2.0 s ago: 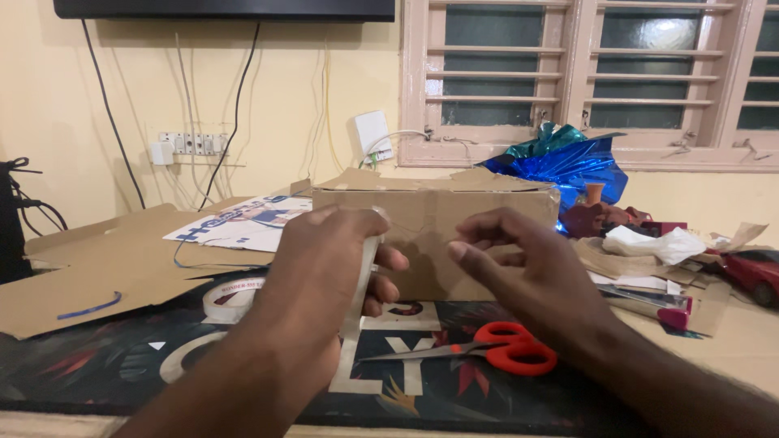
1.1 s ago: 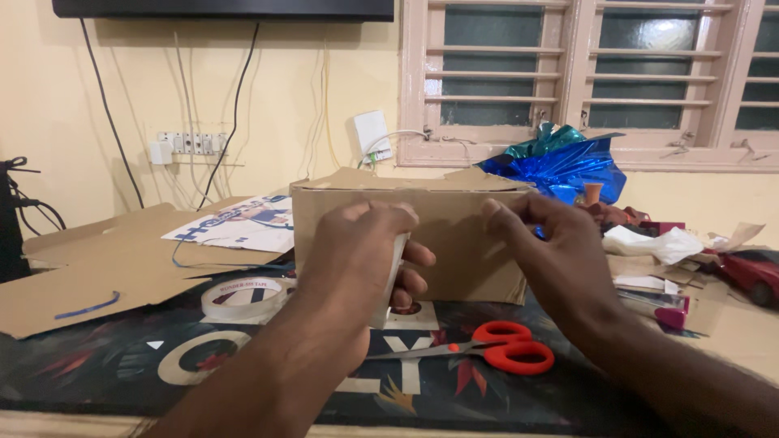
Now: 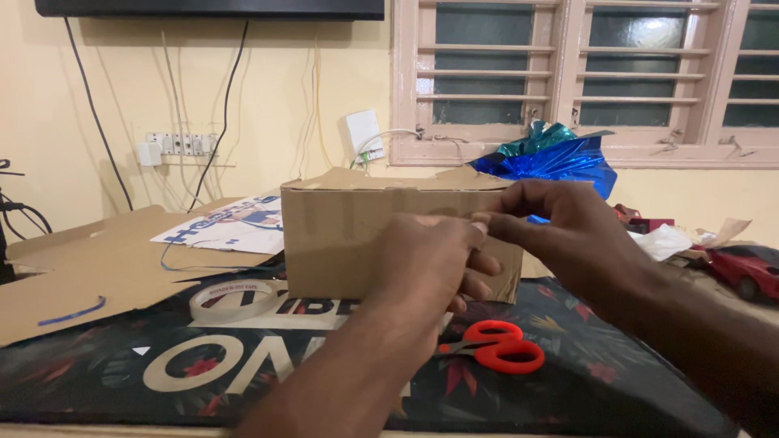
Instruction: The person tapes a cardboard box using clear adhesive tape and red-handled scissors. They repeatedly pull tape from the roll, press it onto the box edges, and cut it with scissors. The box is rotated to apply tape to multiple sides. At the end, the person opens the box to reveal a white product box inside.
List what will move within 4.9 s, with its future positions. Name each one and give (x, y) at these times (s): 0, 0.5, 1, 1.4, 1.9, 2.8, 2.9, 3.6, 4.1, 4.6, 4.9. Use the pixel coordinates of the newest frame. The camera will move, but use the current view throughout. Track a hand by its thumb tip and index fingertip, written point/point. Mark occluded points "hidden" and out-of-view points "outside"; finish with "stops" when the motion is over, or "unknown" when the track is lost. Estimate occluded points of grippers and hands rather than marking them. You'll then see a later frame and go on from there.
brown cardboard box: (402, 238) (404, 240) (414, 239) (439, 237) (428, 237) stops
roll of clear tape: (453, 298) (444, 261) (463, 261) (522, 254) (510, 258) (558, 253) (558, 250) (556, 261) (543, 268) (551, 291) (546, 290)
left hand: (478, 226)/(486, 247) (444, 209)/(365, 218) (462, 206)/(454, 222) (508, 202)/(519, 218) (512, 216)/(520, 233) (568, 209)/(586, 232) (568, 204)/(586, 226) (562, 221)/(586, 242) (551, 228)/(570, 249) (551, 246)/(566, 262) (548, 244)/(565, 263)
right hand: (485, 222)/(490, 225) (483, 193)/(481, 200) (491, 194)/(496, 200) (526, 184)/(534, 190) (524, 180)/(534, 188) (517, 171)/(517, 168) (517, 168)/(517, 167) (512, 182)/(515, 180) (509, 176)/(514, 195) (516, 194)/(506, 190) (515, 199)/(506, 189)

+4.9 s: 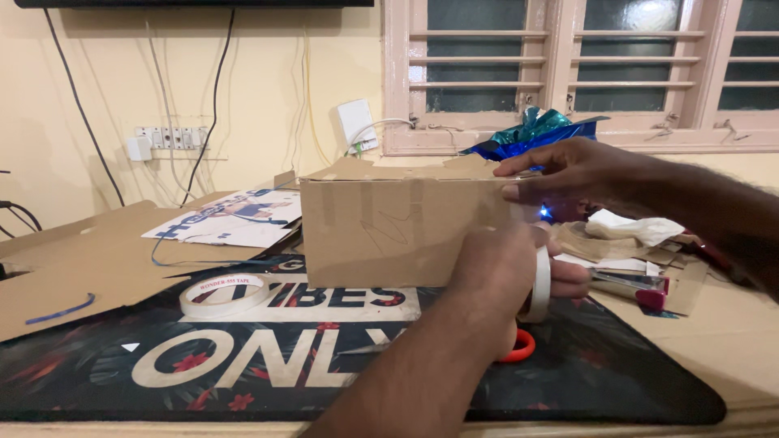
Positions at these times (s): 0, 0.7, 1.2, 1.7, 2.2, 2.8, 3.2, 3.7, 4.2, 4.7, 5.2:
roll of clear tape: (539, 279) (534, 278) (529, 277) (527, 275) (583, 250) (526, 246) (489, 261) (498, 268) (504, 279) (515, 280) (512, 297)
red-handled scissors: (515, 347) (515, 347) (515, 347) (515, 347) (515, 347) (515, 347) (457, 333) (533, 354) (703, 331) (631, 235) (587, 274)
left hand: (541, 233)/(558, 252) (539, 242)/(555, 252) (530, 234)/(548, 248) (525, 227)/(545, 251) (596, 200)/(618, 225) (489, 206)/(524, 235) (475, 210)/(506, 243) (485, 281)/(516, 251) (496, 232)/(519, 253) (516, 228)/(535, 252) (513, 237)/(531, 257)
right hand: (508, 188)/(499, 178) (505, 196)/(500, 178) (510, 199)/(502, 177) (565, 218)/(574, 204) (619, 238)/(607, 221) (619, 234)/(617, 233) (510, 340)/(491, 323) (610, 369)/(565, 344) (719, 313)/(689, 319) (646, 233)/(618, 245) (625, 298)/(576, 277)

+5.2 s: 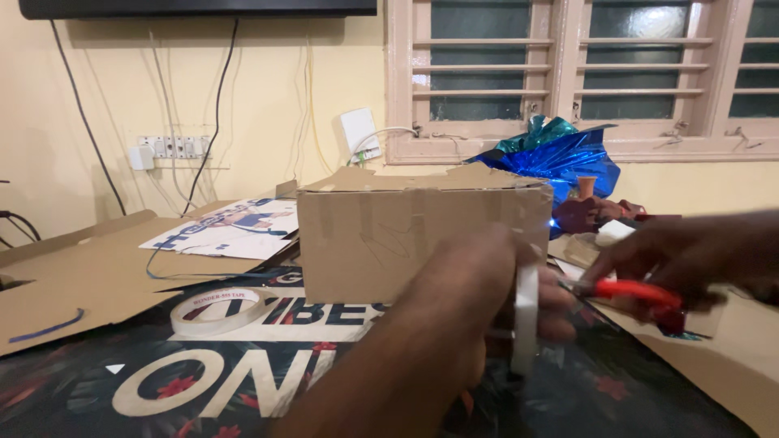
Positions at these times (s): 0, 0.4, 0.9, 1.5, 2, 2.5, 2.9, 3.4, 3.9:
brown cardboard box: (422, 238) (422, 238) (410, 238) (423, 232) (414, 237) (414, 234) (433, 227) (412, 229) (409, 230)
roll of clear tape: (525, 316) (491, 302) (472, 286) (470, 281) (483, 278) (480, 276) (480, 275) (482, 265) (482, 253)
red-handled scissors: (602, 290) (559, 335) stops
left hand: (524, 253)/(544, 274) (501, 243)/(516, 265) (476, 229)/(490, 251) (470, 224)/(487, 244) (482, 224)/(501, 246) (477, 224)/(496, 245) (477, 219)/(495, 243) (478, 217)/(494, 235) (479, 204)/(496, 227)
right hand: (643, 313)/(589, 290) (491, 208)/(477, 171) (462, 202)/(451, 186) (473, 204)/(484, 186) (509, 183)/(515, 164) (488, 212)/(509, 187) (508, 194)/(520, 188) (478, 198)/(496, 182) (499, 191)/(494, 171)

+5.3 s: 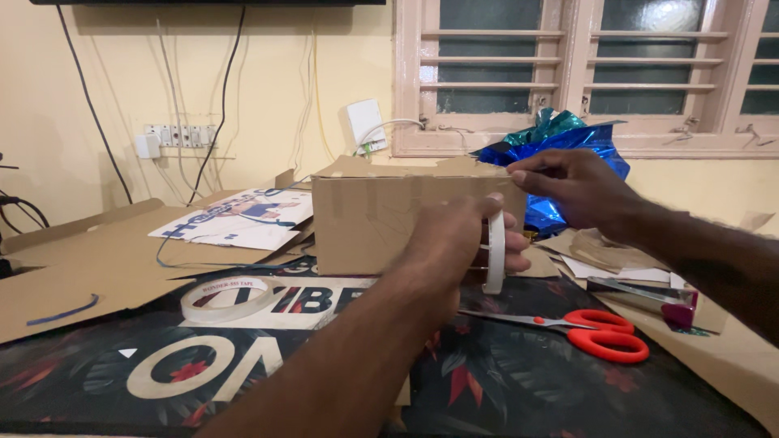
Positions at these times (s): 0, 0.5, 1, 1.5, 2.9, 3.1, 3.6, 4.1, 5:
brown cardboard box: (417, 220) (417, 222) (417, 221) (417, 221) (441, 228) (459, 220) (465, 215) (472, 211) (494, 230)
roll of clear tape: (494, 249) (496, 252) (494, 250) (508, 261) (465, 279) (414, 272) (461, 214) (491, 197) (488, 213)
left hand: (494, 199)/(511, 224) (495, 203)/(511, 227) (498, 199)/(512, 226) (519, 212)/(530, 236) (408, 157)/(384, 179) (439, 162)/(429, 186) (398, 187)/(390, 178) (384, 181)/(383, 178) (422, 177)/(399, 160)
right hand: (519, 177)/(513, 178) (499, 202)/(504, 180) (514, 170)/(518, 177) (511, 189)/(517, 221) (496, 218)/(490, 239) (435, 214)/(436, 229) (478, 164)/(476, 172) (515, 151)/(511, 165) (491, 159)/(482, 171)

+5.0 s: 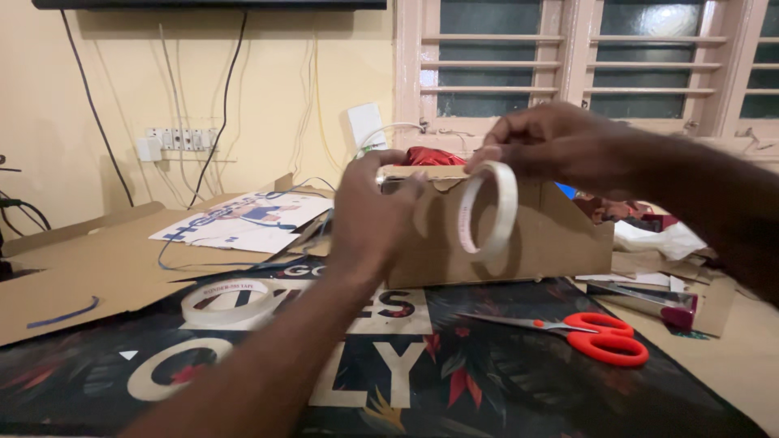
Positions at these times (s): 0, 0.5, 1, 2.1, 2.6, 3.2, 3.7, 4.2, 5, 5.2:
roll of clear tape: (487, 211) (446, 215) (451, 196) (437, 209) (438, 214) (443, 231) (442, 231) (444, 250) (445, 258) (444, 261)
left hand: (421, 175)/(399, 158) (435, 163)/(390, 175) (471, 197)/(475, 224) (441, 199)/(461, 216) (444, 210)/(466, 228) (442, 226)/(464, 238) (437, 221)/(459, 242) (437, 221)/(458, 249) stops
right hand: (490, 156)/(481, 169) (447, 162)/(441, 174) (438, 161)/(436, 171) (419, 175)/(430, 179) (422, 174)/(424, 176) (430, 196)/(426, 182) (429, 200)/(427, 182) (427, 205)/(425, 182) (618, 346)/(576, 315) (647, 335)/(591, 323)

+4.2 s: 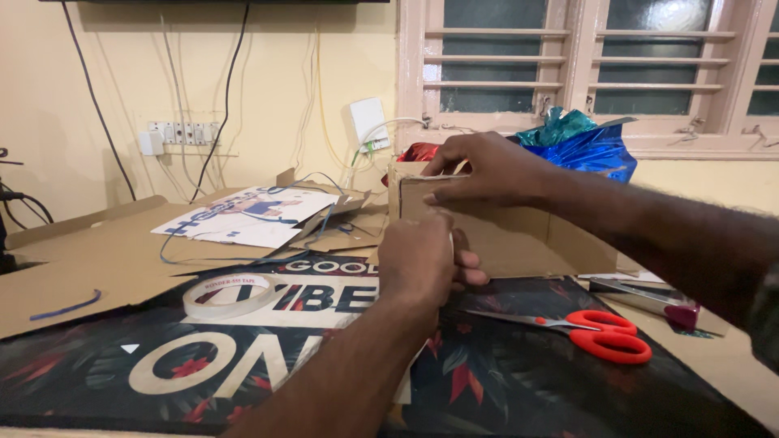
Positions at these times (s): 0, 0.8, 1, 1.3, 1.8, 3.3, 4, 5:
brown cardboard box: (502, 221) (502, 221) (502, 221) (502, 221) (502, 221) (488, 226) (479, 224) (479, 224)
roll of clear tape: (449, 247) (451, 255) (449, 257) (445, 265) (450, 259) hidden (464, 207) (490, 214)
red-handled scissors: (570, 326) (575, 330) (588, 325) (588, 271) (505, 208) (515, 304) stops
left hand: (443, 218)/(464, 246) (446, 221)/(460, 245) (445, 222)/(459, 244) (442, 222)/(458, 248) (445, 220)/(461, 246) (441, 199)/(449, 245) (475, 201)/(483, 218) (510, 211)/(511, 237)
right hand: (433, 202)/(431, 179) (624, 345)/(582, 313) (654, 334)/(597, 322) (627, 290)/(592, 274) (519, 209)/(507, 209) (424, 205)/(416, 173) (484, 166)/(469, 192) (488, 181)/(489, 200)

